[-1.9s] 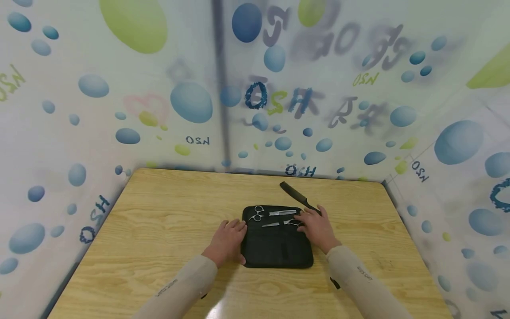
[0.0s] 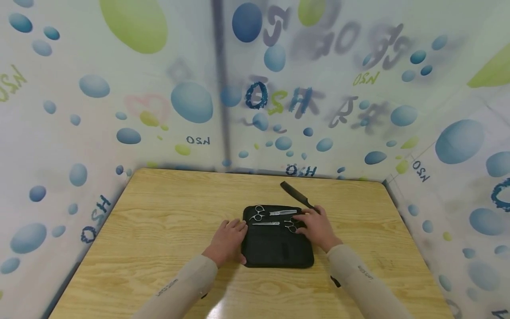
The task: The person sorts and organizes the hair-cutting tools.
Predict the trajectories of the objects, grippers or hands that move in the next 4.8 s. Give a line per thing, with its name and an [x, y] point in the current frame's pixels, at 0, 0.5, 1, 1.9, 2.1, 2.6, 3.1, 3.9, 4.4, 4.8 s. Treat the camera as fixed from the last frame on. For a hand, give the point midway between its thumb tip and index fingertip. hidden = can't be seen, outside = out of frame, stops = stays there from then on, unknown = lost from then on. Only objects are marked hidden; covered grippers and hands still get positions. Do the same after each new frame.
left hand: [243, 245] [243, 245] [242, 245] [242, 245] [242, 245] [242, 243] [231, 235] [220, 225] stops
right hand: [290, 224] [288, 226] [286, 226] [286, 223] [291, 219] [311, 214] [323, 216] [321, 216] [315, 214] [315, 213]

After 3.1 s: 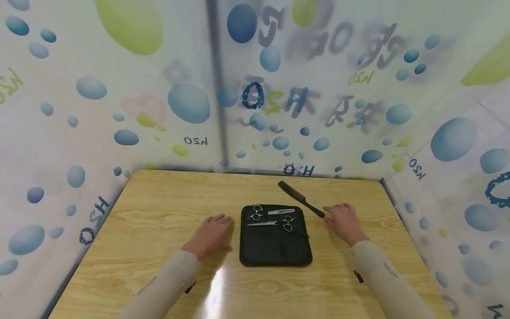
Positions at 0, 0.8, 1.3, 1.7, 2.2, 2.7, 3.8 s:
black comb: [298, 197] [298, 197] [298, 197] [298, 197] [298, 196] [301, 195] [277, 196]
left hand: [229, 235] [218, 225] [220, 226] [222, 226] [223, 226] [225, 225] [230, 218]
right hand: [321, 214] [318, 215] [313, 213] [312, 212] [313, 214] [315, 216] [299, 213]

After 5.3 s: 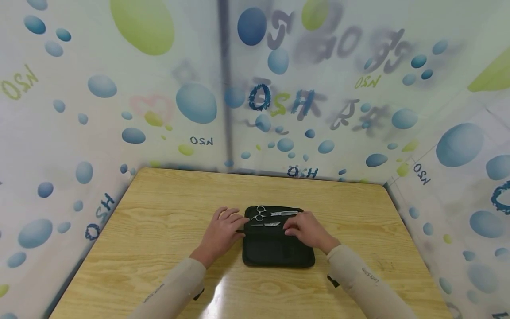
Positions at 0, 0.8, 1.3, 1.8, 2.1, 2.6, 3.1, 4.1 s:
black comb: [265, 230] [249, 245] [251, 247] [252, 246] [252, 245] [255, 242] [261, 242] [269, 244]
left hand: [242, 228] [230, 239] [232, 241] [235, 242] [236, 244] [239, 244] [244, 242] [255, 244]
right hand: [280, 231] [300, 240] [300, 243] stops

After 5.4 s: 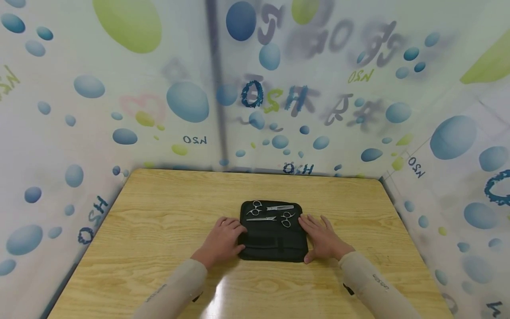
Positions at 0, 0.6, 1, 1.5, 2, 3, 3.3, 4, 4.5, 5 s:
left hand: [242, 240] [243, 242] [242, 242] [242, 241] [240, 240] [234, 213] [236, 212] [239, 210] stops

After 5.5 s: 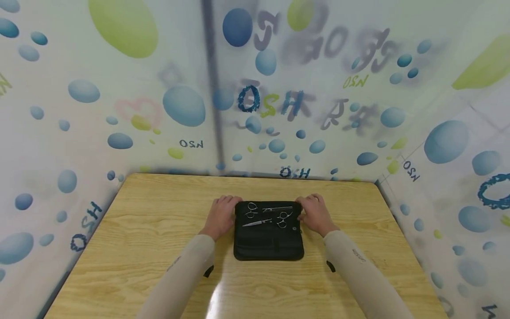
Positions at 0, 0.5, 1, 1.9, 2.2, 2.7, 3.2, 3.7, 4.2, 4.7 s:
left hand: [233, 207] [234, 207] [234, 221] [232, 245] [232, 246] [248, 241] stops
right hand: [293, 210] [292, 209] [294, 220] [297, 235] [296, 237] [296, 227] [296, 227] [297, 228] stops

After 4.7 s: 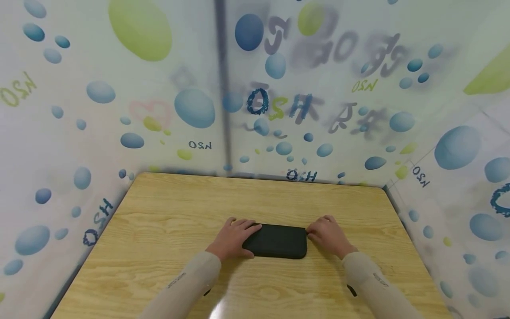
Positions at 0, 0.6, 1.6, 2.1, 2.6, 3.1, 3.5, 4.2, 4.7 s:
right hand: [303, 234] [306, 238] [306, 253] [305, 258] [302, 263] [296, 266] [291, 265] [277, 264] [274, 262]

